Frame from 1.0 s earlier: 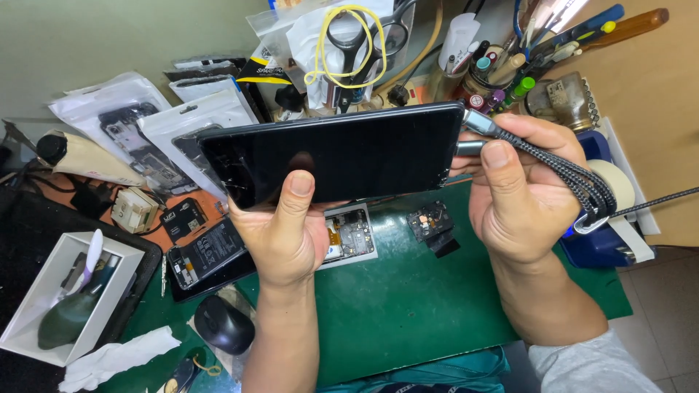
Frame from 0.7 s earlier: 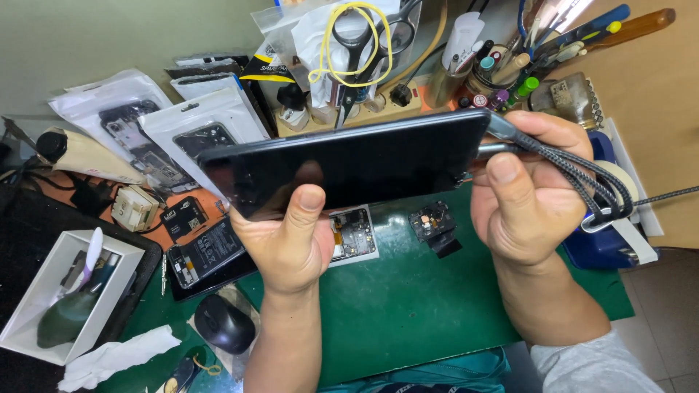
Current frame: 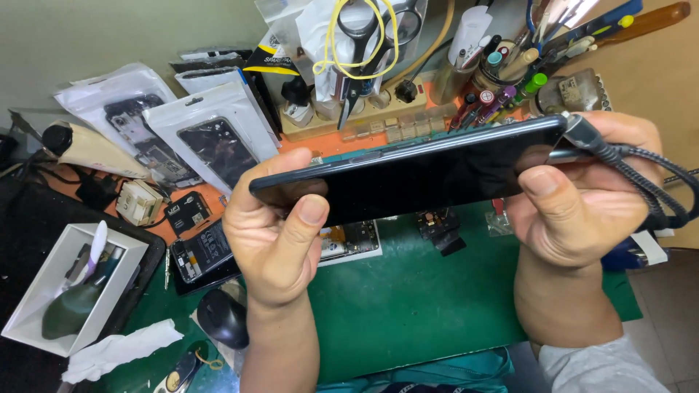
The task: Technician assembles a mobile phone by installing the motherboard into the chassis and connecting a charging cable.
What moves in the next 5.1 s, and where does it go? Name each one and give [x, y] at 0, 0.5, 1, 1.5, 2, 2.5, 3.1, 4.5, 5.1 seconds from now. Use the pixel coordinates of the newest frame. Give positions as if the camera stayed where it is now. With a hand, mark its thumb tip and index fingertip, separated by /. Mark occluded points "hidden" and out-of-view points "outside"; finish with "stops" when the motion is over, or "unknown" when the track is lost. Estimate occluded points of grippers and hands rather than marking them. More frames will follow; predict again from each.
black smartphone: [410, 175] [443, 155] [443, 161] [408, 167] [405, 175] [407, 175] [404, 175] [422, 165] [410, 167]
braided multi-head charging cable: [636, 178] [560, 91] [560, 92] [626, 161] [623, 168] [625, 169] [624, 172] [561, 102] [623, 141]
left hand: [317, 203]/[298, 158] [337, 200]/[330, 169] [340, 213]/[329, 180] [319, 199]/[312, 166] [310, 195]/[311, 154] [325, 197]/[322, 183] [321, 197]/[321, 176] [200, 243]/[342, 150] [202, 244]/[333, 151]
right hand: [536, 175]/[588, 131] [546, 140]/[557, 110] [549, 145]/[568, 95] [525, 159]/[574, 112] [524, 167]/[564, 110] [525, 169]/[561, 112] [521, 169]/[555, 113] [531, 131]/[543, 82] [521, 135]/[540, 91]

